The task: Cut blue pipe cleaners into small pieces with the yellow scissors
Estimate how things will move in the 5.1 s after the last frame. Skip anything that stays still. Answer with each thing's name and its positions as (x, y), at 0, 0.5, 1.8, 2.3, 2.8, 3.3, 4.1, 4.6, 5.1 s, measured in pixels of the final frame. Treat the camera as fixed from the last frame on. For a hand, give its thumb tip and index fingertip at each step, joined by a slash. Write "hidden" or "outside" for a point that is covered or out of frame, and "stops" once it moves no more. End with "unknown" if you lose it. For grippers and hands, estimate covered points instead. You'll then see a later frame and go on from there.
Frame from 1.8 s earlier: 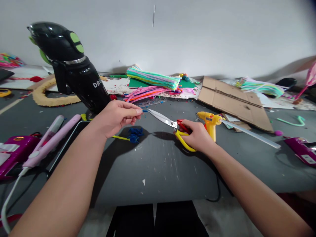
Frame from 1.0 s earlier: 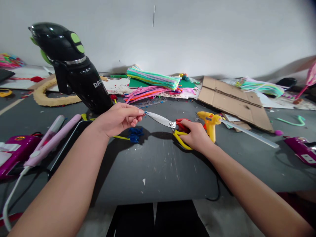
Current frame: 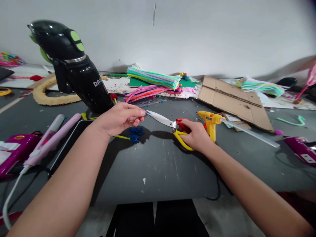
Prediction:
small blue pipe cleaner piece: (147, 113) (147, 114) (147, 113) (148, 114) (147, 113) (146, 110) (146, 112) (147, 114) (140, 120)
left hand: (146, 114)/(146, 116) (146, 116)/(145, 117) (146, 115)/(145, 117) (146, 115)/(145, 116) (146, 115)/(145, 116) (145, 111)/(143, 114) (145, 113)/(144, 112) (145, 115)/(146, 114) (138, 120)/(138, 122)
right hand: (179, 134)/(178, 130) (178, 134)/(178, 131) (181, 133)/(182, 133) (179, 135)/(184, 134) (179, 135)/(184, 135) (179, 134)/(183, 131) (181, 135)/(186, 135) (180, 135)/(185, 136) (181, 135)/(188, 135)

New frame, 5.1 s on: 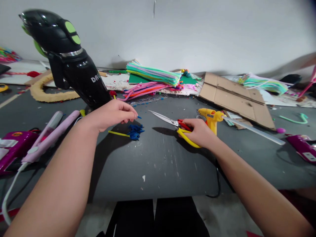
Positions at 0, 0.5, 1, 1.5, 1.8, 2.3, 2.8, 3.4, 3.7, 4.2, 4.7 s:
yellow and red scissors: (177, 124) (177, 125) (176, 123) (175, 128) (175, 127) (175, 127) (174, 127) (173, 127) stops
small blue pipe cleaner piece: (139, 117) (138, 124) hidden hidden hidden hidden hidden hidden hidden hidden hidden
bundle of green and pastel pipe cleaners: (154, 74) (154, 74) (154, 74) (154, 74) (154, 74) (154, 74) (156, 72) (145, 64) (149, 48) (149, 62) (149, 62)
bundle of pink pipe cleaners: (148, 88) (148, 88) (148, 88) (148, 88) (148, 88) (148, 88) (148, 88) (148, 88) (148, 88) (174, 82) (186, 53)
left hand: (138, 117)/(138, 119) (138, 124)/(135, 127) (137, 102)/(132, 106) (162, 96)/(163, 96) (162, 98)/(163, 99) (133, 78)/(136, 70) (155, 79)/(158, 65) (160, 71)/(156, 60) (159, 57)/(144, 40) (182, 74)/(182, 74) (204, 23)/(200, 28)
right hand: (181, 133)/(188, 133) (179, 132)/(188, 133) (181, 131)/(185, 132) (180, 134)/(182, 132) (179, 134)/(181, 133) (180, 134)/(181, 133) (179, 134)/(180, 133) (178, 134)/(179, 132) stops

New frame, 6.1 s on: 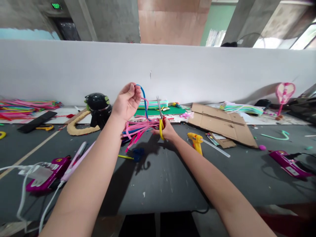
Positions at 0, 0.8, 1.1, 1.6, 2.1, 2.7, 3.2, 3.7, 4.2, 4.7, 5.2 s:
yellow and red scissors: (161, 120) (174, 93) (167, 97) (159, 135) (171, 132) (173, 129) (169, 133) (167, 154) (151, 151) stops
bundle of pink pipe cleaners: (142, 127) (163, 87) (155, 111) stops
long blue pipe cleaner: (146, 107) (128, 124) (144, 124) (147, 147) (107, 160) (104, 170) (102, 179) (96, 183) (118, 127) (116, 137) (117, 138)
left hand: (133, 87)/(134, 85) (77, 104)/(65, 101) (108, 116)/(104, 115) (120, 119)/(121, 119) (105, 114)/(111, 116) unknown
right hand: (153, 132)/(158, 122) (173, 100)/(176, 94) (162, 103)/(168, 102) (149, 148)/(157, 142) (163, 136)/(170, 141) (168, 131)/(174, 137) (167, 140)/(173, 141) (171, 154)/(176, 151) (140, 143)/(138, 142) (129, 140)/(129, 140) (128, 140)/(127, 142)

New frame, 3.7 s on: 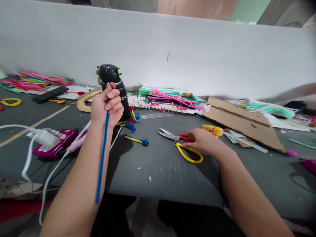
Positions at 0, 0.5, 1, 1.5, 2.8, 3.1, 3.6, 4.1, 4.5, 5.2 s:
yellow and red scissors: (180, 141) (156, 130) stops
long blue pipe cleaner: (103, 155) (129, 105) (126, 117) (126, 118) (127, 117) (127, 117) (127, 115) (127, 114) (117, 107) (95, 98)
left hand: (112, 87)/(115, 86) (134, 112)/(130, 112) (127, 120)/(128, 119) (129, 120)/(130, 119) (127, 119)/(129, 118) (128, 119)/(129, 118) (132, 118)/(133, 114) (135, 116)/(135, 118) (125, 107)/(125, 109) (105, 97)/(106, 92)
right hand: (183, 142)/(189, 140) (150, 126)/(148, 125) (138, 123)/(138, 122) (138, 121)/(136, 124) (139, 119)/(136, 118) (141, 120)/(137, 120) (139, 115)/(142, 113) (135, 115)/(142, 113) (137, 115)/(144, 112) (140, 115)/(146, 111)

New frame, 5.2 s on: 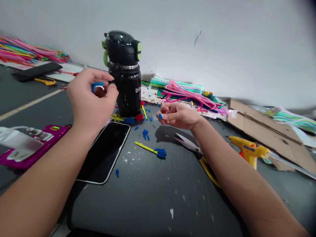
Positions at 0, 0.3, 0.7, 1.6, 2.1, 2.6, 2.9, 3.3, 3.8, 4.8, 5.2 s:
long blue pipe cleaner: (97, 85) (116, 97) (136, 125) (135, 125) (134, 118) (133, 120) (135, 123) (138, 127) (138, 116) (107, 140) (135, 116)
small blue pipe cleaner piece: (160, 117) (149, 130) (147, 132) hidden hidden hidden hidden hidden hidden hidden hidden
left hand: (114, 85)/(114, 78) (137, 113)/(140, 110) (144, 135)/(142, 134) (142, 132)/(138, 135) (141, 124)/(139, 126) (138, 127)/(137, 126) (137, 128)/(135, 129) (140, 133)/(140, 133) (147, 120)/(146, 123) (144, 113)/(141, 119) (146, 123)/(143, 125)
right hand: (163, 119)/(169, 112) (153, 131)/(160, 122) (150, 131)/(158, 123) (151, 119)/(152, 116) (169, 95)/(170, 97) (153, 119)/(151, 115) (152, 119)/(151, 119) (154, 113)/(155, 116) (149, 115)/(153, 122) (146, 112)/(147, 116) (156, 119)/(161, 122)

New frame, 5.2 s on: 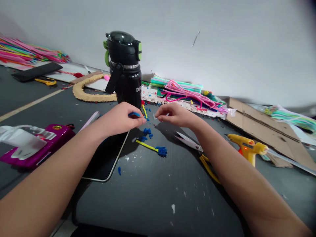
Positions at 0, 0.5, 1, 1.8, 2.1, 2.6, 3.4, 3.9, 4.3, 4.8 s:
long blue pipe cleaner: (136, 115) (135, 113) (124, 100) (122, 99) (124, 101) (138, 112) (139, 114) (127, 103) (113, 90) (114, 91)
left hand: (147, 121)/(144, 124) (146, 114)/(136, 123) (136, 100)/(132, 111) (133, 99)/(131, 109) (135, 101)/(132, 111) (148, 116)/(150, 113) (152, 119)/(153, 118) (140, 98)/(132, 114) (127, 92)/(133, 97) (125, 90)/(128, 95)
right hand: (157, 117)/(161, 121) (156, 110)/(155, 111) (153, 114)/(154, 118) (148, 109)/(147, 108) (152, 110)/(151, 111) (148, 118)/(154, 111) (152, 121)/(156, 113) (154, 123)/(156, 116) (155, 106)/(154, 107) (147, 106)/(147, 104)

